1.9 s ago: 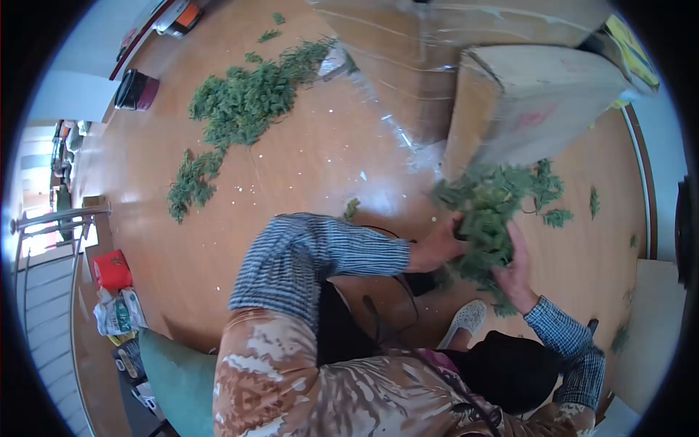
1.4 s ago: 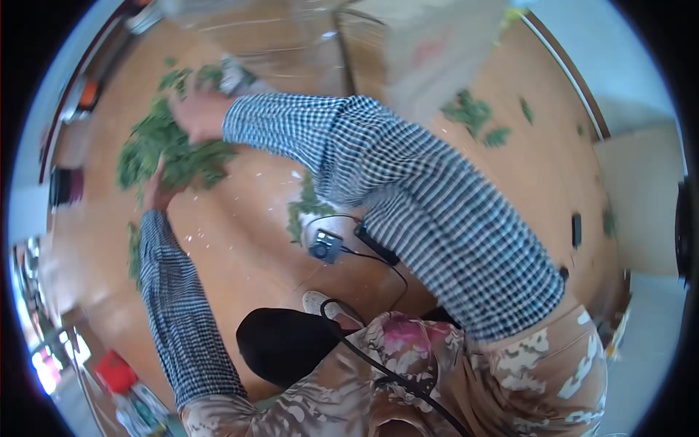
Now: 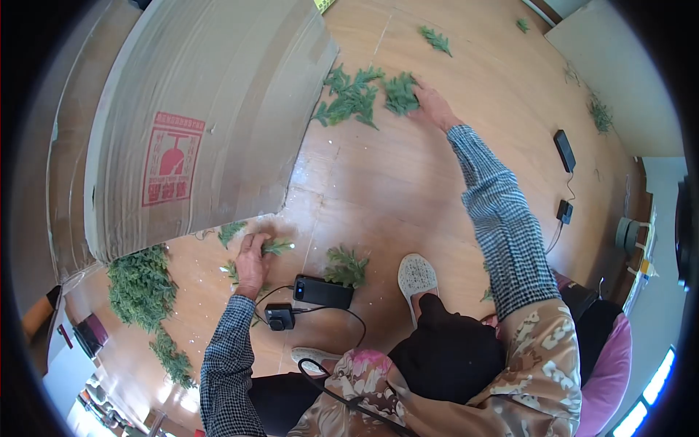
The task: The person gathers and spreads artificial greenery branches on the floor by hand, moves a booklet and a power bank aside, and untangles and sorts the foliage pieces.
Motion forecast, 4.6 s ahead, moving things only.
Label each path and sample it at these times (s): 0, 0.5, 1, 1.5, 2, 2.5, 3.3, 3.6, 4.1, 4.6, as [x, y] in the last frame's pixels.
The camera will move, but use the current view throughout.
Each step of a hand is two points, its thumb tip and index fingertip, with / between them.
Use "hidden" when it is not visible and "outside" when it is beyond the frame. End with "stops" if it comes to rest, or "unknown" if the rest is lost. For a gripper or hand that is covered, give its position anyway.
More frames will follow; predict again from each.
small bunch of green sprigs: [349, 96] [343, 130] [346, 140] [340, 197] hidden hidden hidden hidden hidden hidden
handful of green sprigs: [232, 271] [232, 271] [232, 271] [232, 271] [232, 271] [240, 291] hidden hidden hidden hidden
left hand: [272, 253]/[268, 236] [325, 197]/[290, 168] [355, 186]/[325, 140] [333, 227]/[309, 201] [150, 311]/[118, 316] [232, 291]/[226, 280] [273, 317]/[253, 306] [272, 318]/[256, 311] [269, 318]/[260, 312] [265, 319]/[260, 314]
right hand: [407, 114]/[406, 95] [426, 43]/[431, 26] [343, 108]/[331, 75] [342, 227]/[324, 201] [182, 263]/[174, 250] [206, 285]/[188, 272] [350, 270]/[339, 258] [376, 281]/[364, 274] [197, 269]/[168, 256] [154, 272]/[144, 263]

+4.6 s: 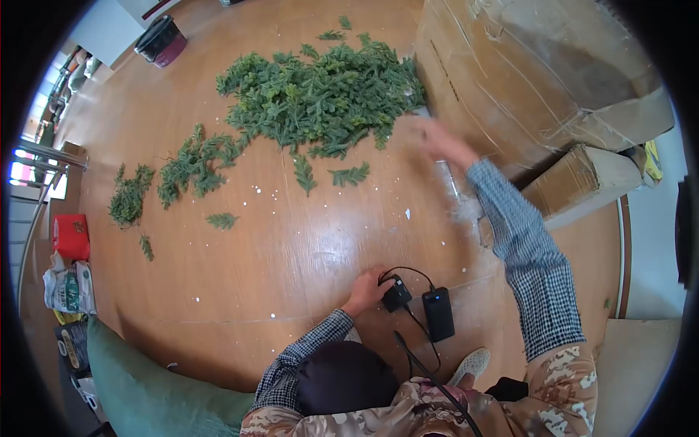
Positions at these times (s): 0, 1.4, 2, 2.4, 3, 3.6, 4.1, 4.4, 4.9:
green leafy sprig: hidden [606, 299] [606, 299] [606, 299] [606, 299] [584, 292] [504, 269] hidden hidden
left hand: [392, 282]/[387, 273] [382, 299]/[418, 281] [511, 308]/[522, 300] [535, 284]/[547, 274] [530, 281]/[530, 270] [453, 257]/[448, 241] [385, 312]/[416, 270] [381, 312]/[414, 276] [390, 294]/[404, 280]
right hand: [415, 141]/[411, 123] [460, 330]/[467, 301] [592, 330]/[595, 326] [596, 304]/[601, 305] [595, 298]/[597, 299] [577, 301]/[577, 296] [499, 252]/[487, 246] [441, 171]/[441, 150] [432, 331]/[457, 303]

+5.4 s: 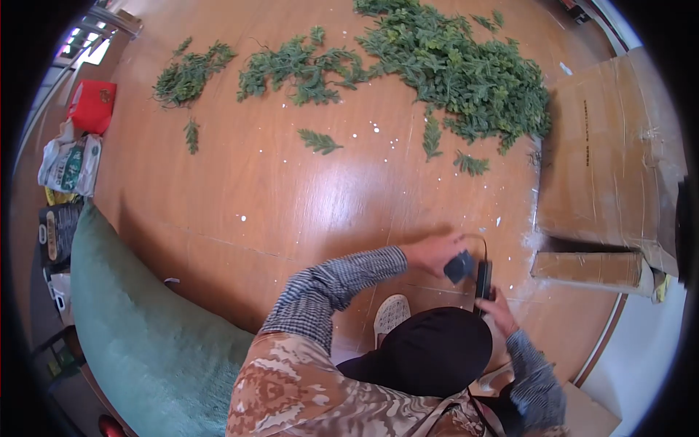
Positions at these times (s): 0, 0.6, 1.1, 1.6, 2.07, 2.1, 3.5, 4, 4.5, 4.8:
black power bank: [483, 286] [476, 95] outside hidden hidden hidden hidden outside outside outside
small black box with fan and cables: [460, 267] [399, 86] outside hidden hidden hidden hidden outside outside outside
left hand: [449, 277]/[466, 254] [404, 108]/[402, 61] outside unknown
right hand: [477, 301]/[483, 287] [482, 112]/[473, 108] outside unknown

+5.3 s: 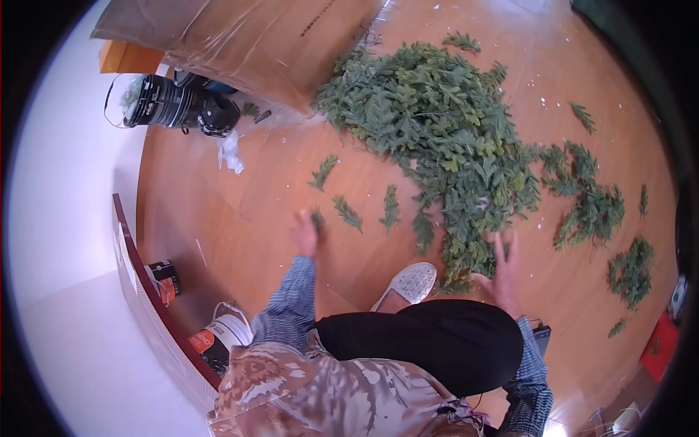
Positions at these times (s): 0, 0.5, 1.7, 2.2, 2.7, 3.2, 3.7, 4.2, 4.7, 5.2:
pile of artificial greenery: [437, 131] [436, 119] [480, 176] [478, 177] [478, 178] [477, 178] [476, 170] [474, 176] [492, 172] [475, 162]
left hand: [309, 208]/[298, 207] [360, 93]/[339, 84] [381, 106]/[370, 93] [449, 141]/[448, 126] [337, 97]/[323, 93] [398, 87]/[388, 74] [365, 60]/[357, 56] [391, 54]/[389, 44] [505, 117]/[506, 113] [365, 51]/[364, 51]
right hand: [483, 274]/[500, 238] [486, 158]/[503, 98] [510, 160]/[510, 123] [445, 150]/[436, 107] [497, 165]/[498, 148] [492, 170]/[492, 147] [491, 174]/[492, 149] [485, 174]/[486, 150] [484, 178]/[486, 150] [484, 164]/[484, 135]

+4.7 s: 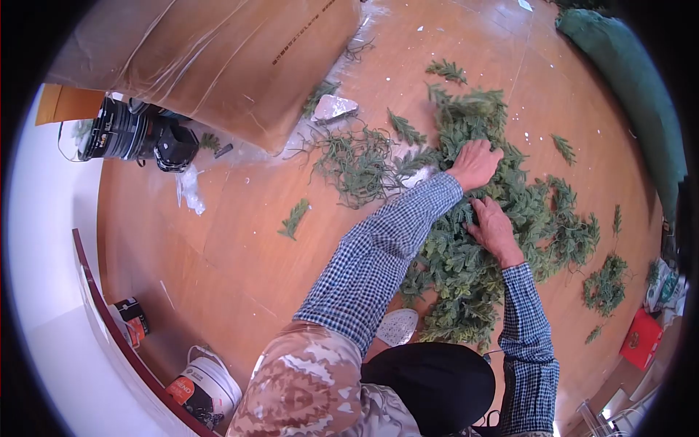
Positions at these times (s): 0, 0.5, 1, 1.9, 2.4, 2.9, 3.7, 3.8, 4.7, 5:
pile of artificial greenery: [470, 208] [455, 202] [460, 204] [476, 223] [475, 223] [477, 230] [490, 223] [492, 225] [488, 226] [488, 218]
tangle of thin green stems: [355, 162] [355, 162] [355, 162] [355, 162] [361, 169] [338, 189] [324, 211] [323, 214] [328, 209] [328, 209]
left hand: [494, 162]/[495, 157] [342, 79]/[340, 79] [426, 85]/[423, 81] [454, 158]/[455, 148] [388, 181]/[394, 150] [358, 180]/[366, 163] [350, 199]/[349, 183] [347, 201]/[347, 180] [364, 277]/[360, 267] [385, 285]/[387, 271]
right hand: [469, 228]/[472, 199] [475, 221]/[477, 190] [479, 222]/[483, 192] [488, 259]/[490, 230] [493, 277]/[495, 252] [506, 284]/[509, 261] [452, 230]/[451, 225] [444, 225]/[442, 216] [389, 304]/[384, 275] [406, 291]/[403, 274]

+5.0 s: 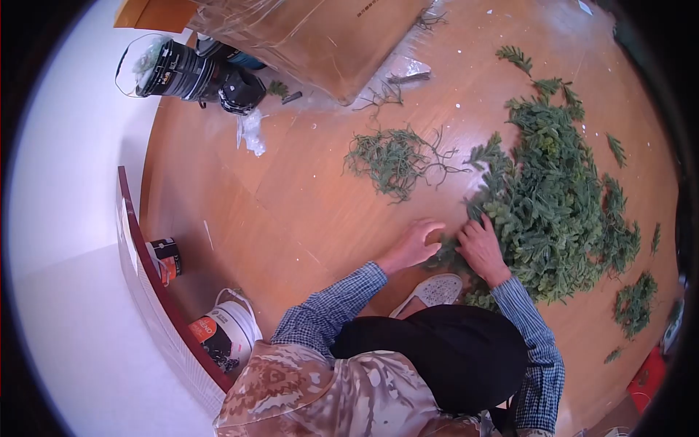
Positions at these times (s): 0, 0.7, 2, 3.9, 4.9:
pile of artificial greenery: [541, 202] [547, 213] [526, 232] [538, 230] [541, 229]
left hand: [440, 241]/[444, 228] [284, 95]/[278, 89] [442, 24]/[444, 13] [440, 167]/[456, 150] [426, 182]/[436, 173]
right hand: [458, 253]/[458, 234] [480, 255]/[478, 234] [535, 157]/[544, 146] outside [494, 263]/[495, 258]

